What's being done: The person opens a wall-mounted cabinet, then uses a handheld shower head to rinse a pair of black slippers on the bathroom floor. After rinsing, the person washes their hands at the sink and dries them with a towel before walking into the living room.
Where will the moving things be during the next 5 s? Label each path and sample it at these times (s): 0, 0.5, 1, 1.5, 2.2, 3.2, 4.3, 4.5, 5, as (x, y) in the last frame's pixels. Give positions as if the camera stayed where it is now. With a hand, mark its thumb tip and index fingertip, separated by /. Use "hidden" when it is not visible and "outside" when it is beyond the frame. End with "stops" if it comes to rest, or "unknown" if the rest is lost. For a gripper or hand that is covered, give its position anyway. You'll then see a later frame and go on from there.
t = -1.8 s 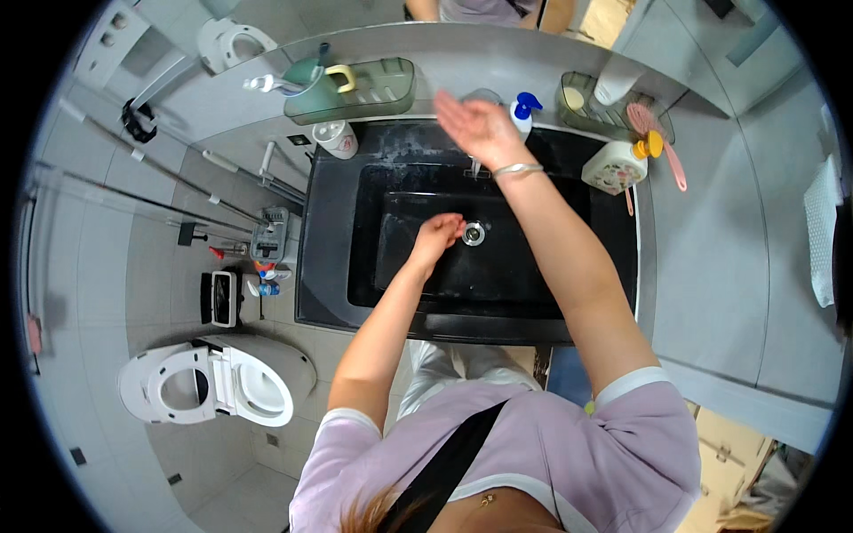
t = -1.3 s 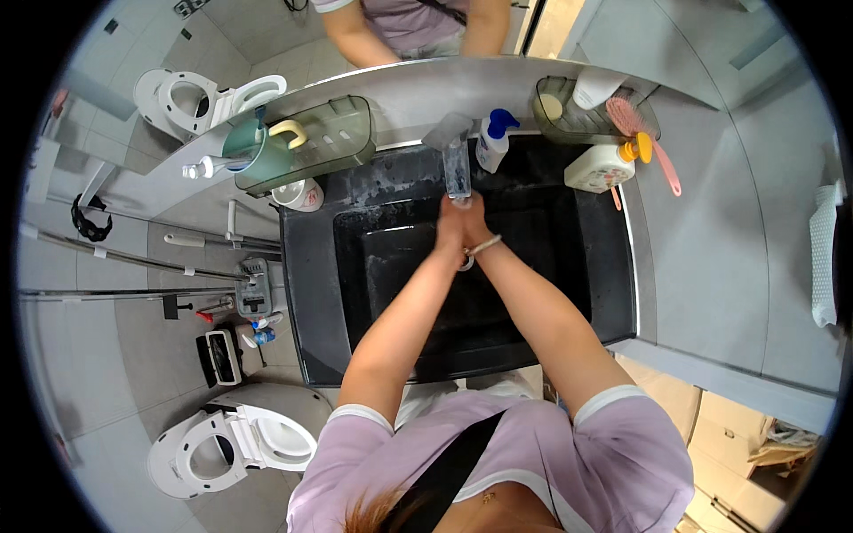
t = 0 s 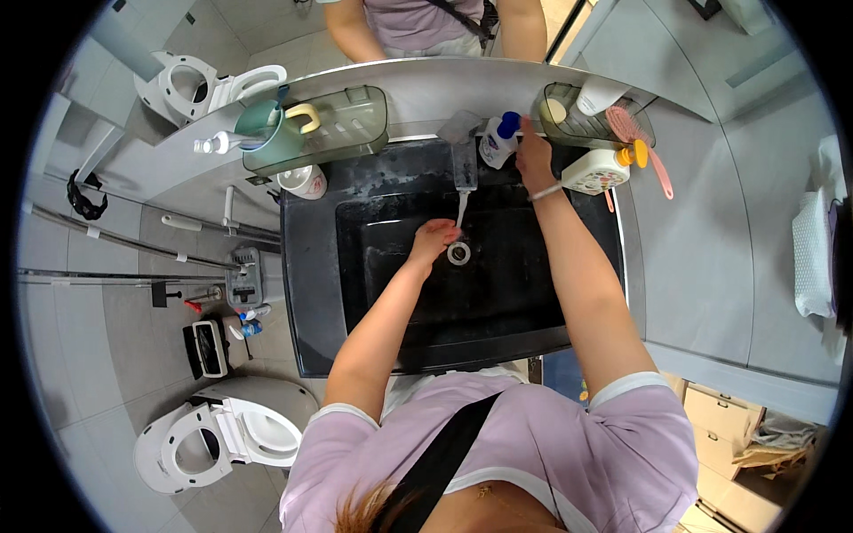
left hand: (452, 224)/(455, 221) (502, 253)/(484, 216) (497, 248)/(483, 217) (448, 211)/(472, 208) (424, 197)/(452, 195) (465, 181)/(473, 179) (478, 193)/(481, 189) (482, 188)/(489, 183) (469, 222)/(464, 210)
right hand: (520, 123)/(522, 145) (512, 224)/(462, 229) (517, 223)/(462, 229) (454, 196)/(451, 204) (450, 188)/(435, 194) (471, 196)/(445, 202) (473, 193)/(463, 194) (487, 200)/(478, 201) (434, 181)/(426, 156)

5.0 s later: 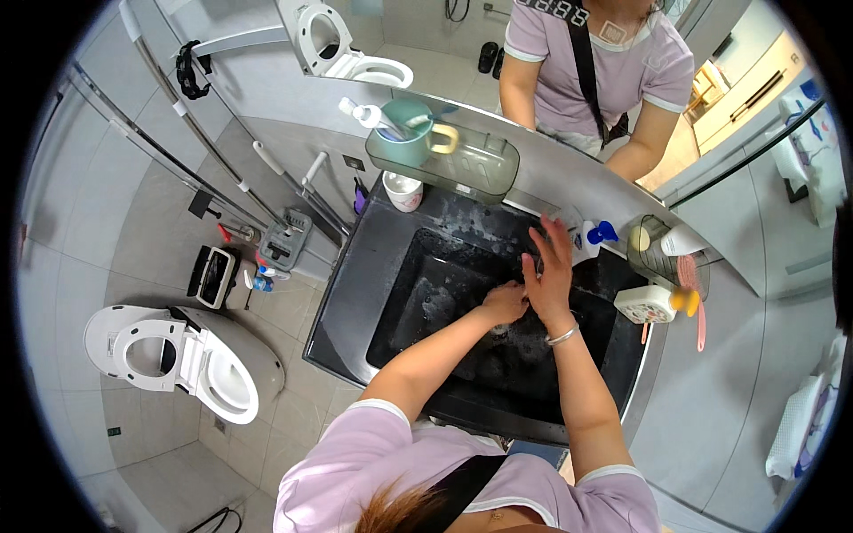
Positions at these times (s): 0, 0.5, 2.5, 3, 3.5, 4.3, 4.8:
white disposable towel: hidden hidden (522, 385) (484, 361) (489, 336) (200, 133) (304, 33)
left hand: (526, 300)/(526, 288) (472, 336)/(474, 324) (535, 388)/(547, 338) (495, 366)/(543, 371) (470, 318)/(493, 321) (193, 150)/(203, 124) (305, 27)/(304, 17)
right hand: (531, 255)/(536, 231) (511, 350)/(517, 336) (528, 377)/(504, 342) (512, 351)/(487, 334) (485, 366)/(494, 336) (517, 372)/(501, 361) (380, 276)/(371, 255)

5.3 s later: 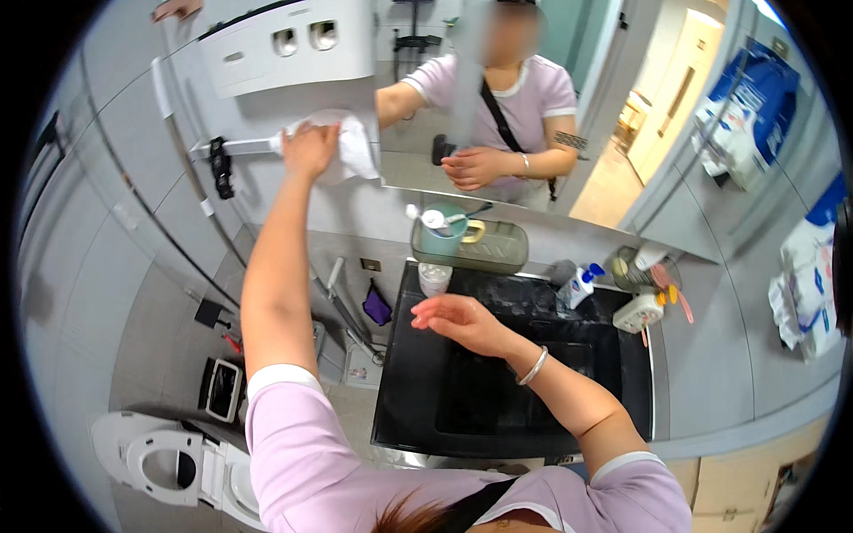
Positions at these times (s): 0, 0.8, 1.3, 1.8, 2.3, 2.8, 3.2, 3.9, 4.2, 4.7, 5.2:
left hand: (336, 130)/(327, 133) (600, 511)/(613, 496) (649, 524)/(653, 513) (703, 506)/(705, 504) (671, 479)/(669, 478) outside outside unknown
right hand: (432, 323)/(418, 315) outside outside outside outside outside outside unknown

